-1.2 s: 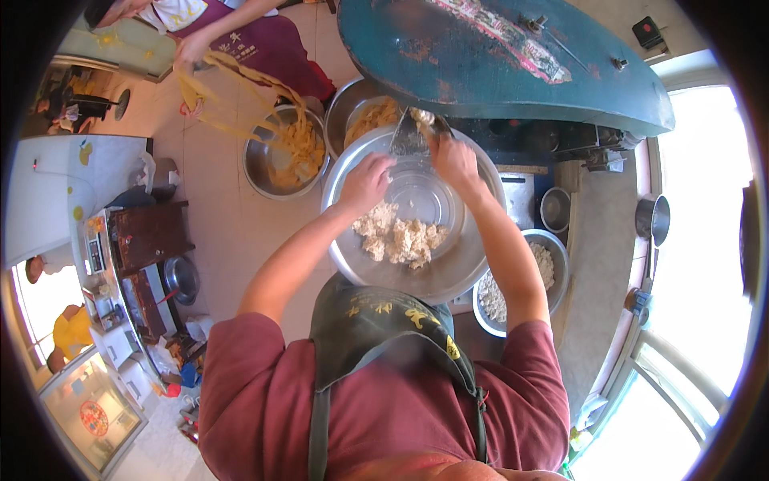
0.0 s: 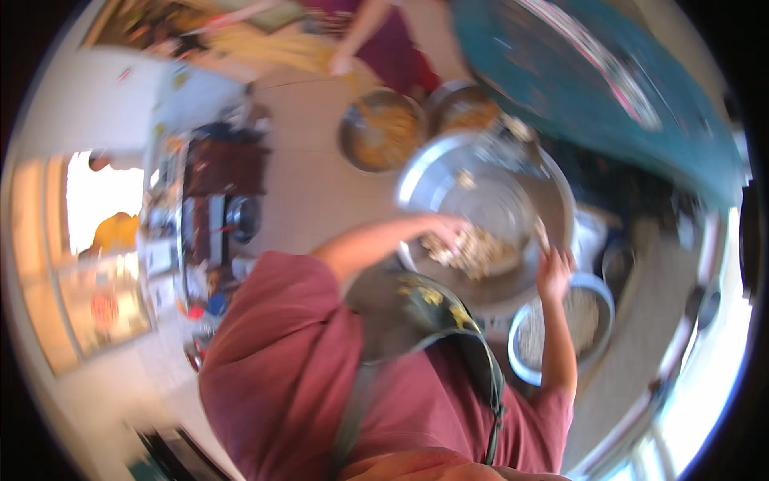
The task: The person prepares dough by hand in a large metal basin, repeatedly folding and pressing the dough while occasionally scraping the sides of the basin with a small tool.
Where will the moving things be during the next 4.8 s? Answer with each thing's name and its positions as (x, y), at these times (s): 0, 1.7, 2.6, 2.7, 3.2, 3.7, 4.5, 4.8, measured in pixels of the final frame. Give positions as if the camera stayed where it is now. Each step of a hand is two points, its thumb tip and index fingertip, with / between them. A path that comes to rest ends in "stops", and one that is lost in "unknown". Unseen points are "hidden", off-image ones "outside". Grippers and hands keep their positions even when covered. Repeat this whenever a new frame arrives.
short wooden stick: (542, 234) (523, 223) (538, 234) (544, 249) (537, 235) (534, 234) (532, 142) (522, 136)
crumbly pale dough mass: (471, 251) (439, 218) (488, 230) (501, 251) (472, 220) (470, 224) (458, 241) (456, 240)
left hand: (456, 251)/(463, 234) (448, 210)/(443, 198) (507, 264)/(508, 260) (517, 241)/(521, 235) (437, 236)/(439, 218) (487, 203)/(484, 192) (494, 256)/(494, 255) (487, 269)/(489, 266)
right hand: (543, 254)/(548, 251) (536, 250)/(543, 249) (537, 251)/(542, 249) (539, 258)/(545, 255) (537, 253)/(542, 251) (535, 253)/(542, 250) (525, 152)/(533, 155) (523, 145)/(532, 153)

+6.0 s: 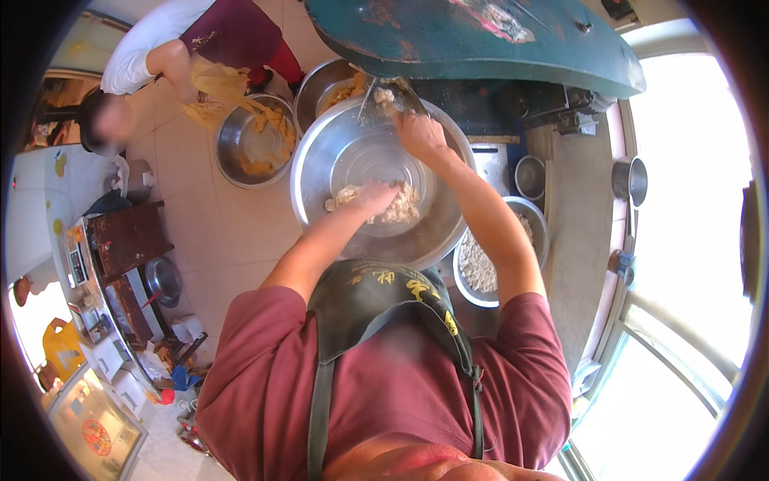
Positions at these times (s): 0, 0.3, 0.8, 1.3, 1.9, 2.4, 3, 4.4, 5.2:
short wooden stick: (394, 114) (389, 106) (398, 95) (387, 91) (392, 88) (397, 99) stops
crumbly pale dough mass: (382, 204) (374, 208) (371, 198) (373, 197) (376, 210) (375, 215) (365, 214) (368, 219) (364, 221)
left hand: (383, 209)/(394, 191) (385, 221)/(394, 201) (393, 156)/(392, 121) (370, 180)/(371, 160) (385, 188)/(382, 175) (391, 199)/(394, 184) (363, 209)/(368, 199) (373, 205)/(366, 184) (364, 197)/(364, 187)
right hand: (399, 114)/(411, 125) (395, 110)/(401, 111) (406, 104)/(406, 105) (394, 103)/(402, 110) (391, 95)/(406, 104) (400, 109)/(396, 96) (397, 106)/(408, 106) (399, 105)/(409, 103) (398, 107)/(407, 100)

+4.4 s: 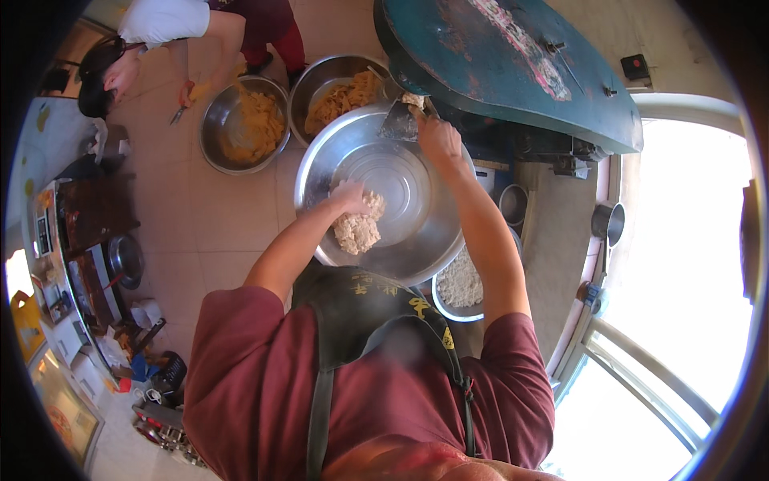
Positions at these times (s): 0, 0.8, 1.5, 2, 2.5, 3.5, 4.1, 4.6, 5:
short wooden stick: (417, 114) (414, 114) (423, 112) (425, 112) (427, 110) (431, 139) (427, 227) (414, 224) (416, 137)
left hand: (366, 213)/(360, 190) (359, 203)/(360, 193) (351, 214)/(358, 198) (354, 209)/(360, 199) (377, 216)/(382, 202) (402, 129)/(422, 118) (346, 195)/(347, 182) (327, 205)/(346, 193) (328, 207)/(341, 194)
right hand: (418, 121)/(424, 120) (416, 123)/(424, 116) (424, 118)/(432, 122) (427, 124)/(437, 129) (426, 122)/(436, 123) (440, 156)/(445, 159) (431, 244)/(432, 243) (418, 237)/(420, 237) (418, 145)/(424, 154)

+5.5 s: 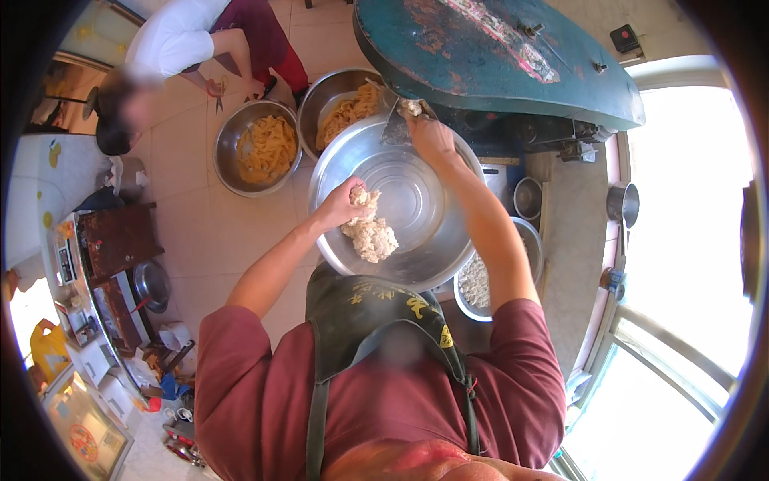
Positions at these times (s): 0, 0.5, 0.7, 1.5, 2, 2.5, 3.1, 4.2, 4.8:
short wooden stick: (408, 115) (418, 117) (416, 108) (406, 122) (434, 124) (438, 216) (407, 238) (414, 116) (420, 116)
crumbly pale dough mass: (371, 234) (372, 232) (375, 236) (375, 235) (375, 235) (372, 227) (406, 222) (413, 214) (413, 214)
left hand: (368, 212)/(364, 192) (367, 225)/(378, 196) (373, 223)/(383, 193) (385, 216)/(389, 186) (403, 145)/(401, 125) (376, 245)/(384, 226) (388, 212)/(382, 200) (371, 228)/(376, 208) (370, 231)/(372, 211)
right hand: (412, 124)/(420, 131) (422, 131)/(421, 120) (412, 119)/(421, 114) (411, 126)/(407, 109) (438, 132)/(447, 140) (443, 229)/(446, 231) (408, 248)/(413, 248) (411, 123)/(413, 124) (425, 127)/(428, 124)

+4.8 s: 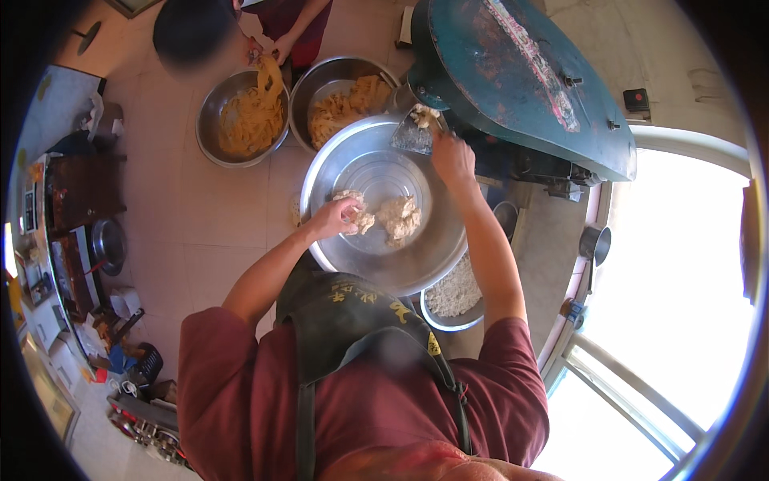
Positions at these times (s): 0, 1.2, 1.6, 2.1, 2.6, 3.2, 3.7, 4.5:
short wooden stick: (434, 125) (430, 118) (425, 131) (434, 118) (426, 127) (427, 117) (447, 149) (418, 245)
left hand: (355, 228)/(361, 208) (354, 229)/(362, 216) (356, 226)/(362, 213) (359, 226)/(363, 211) (352, 222)/(355, 206) (355, 216)/(346, 206) (406, 147)/(414, 135) (387, 218)/(389, 203)
right hand: (437, 137)/(439, 135) (429, 131)/(433, 125) (422, 138)/(428, 131) (435, 133)/(431, 111) (430, 148)/(425, 127) (424, 132)/(419, 113) (456, 166)/(457, 172) (422, 260)/(424, 260)

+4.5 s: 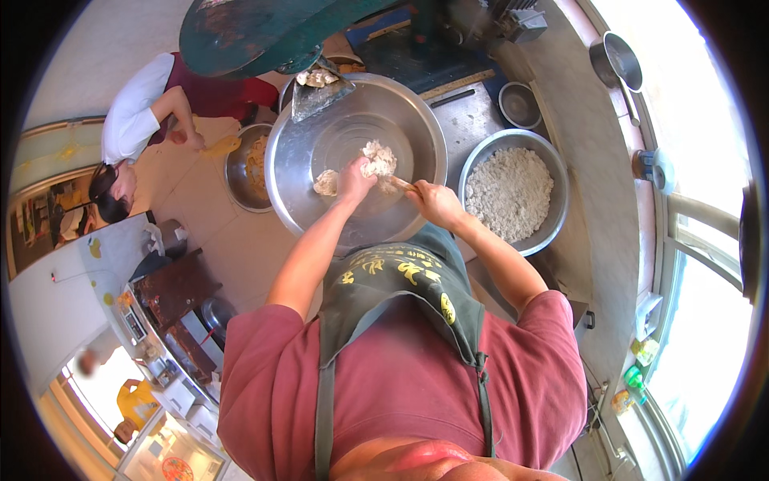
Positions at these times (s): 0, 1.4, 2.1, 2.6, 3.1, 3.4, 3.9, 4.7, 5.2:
short wooden stick: (399, 183) (318, 77) (326, 76) (328, 80) (321, 81) (320, 80) (325, 76) (387, 124) (361, 119)
small pale dough lump: hidden (325, 182) (321, 186) (321, 180) (317, 181) (318, 181) (320, 171) (312, 78) (312, 78)
left hand: (373, 175)/(366, 161) (314, 181)/(315, 174) (320, 178)/(325, 172) (326, 188)/(320, 166) (323, 189)/(319, 167) (322, 188)/(320, 166) (320, 181)/(320, 157) (387, 204)/(394, 196) (348, 214)/(350, 203)
right hand: (410, 194)/(419, 193) (327, 83)/(332, 79) (332, 83)/(347, 84) (330, 87)/(345, 84) (329, 88)/(313, 74) (332, 87)/(316, 74) (325, 86)/(322, 80) (398, 136)/(406, 133) (371, 131)/(382, 130)

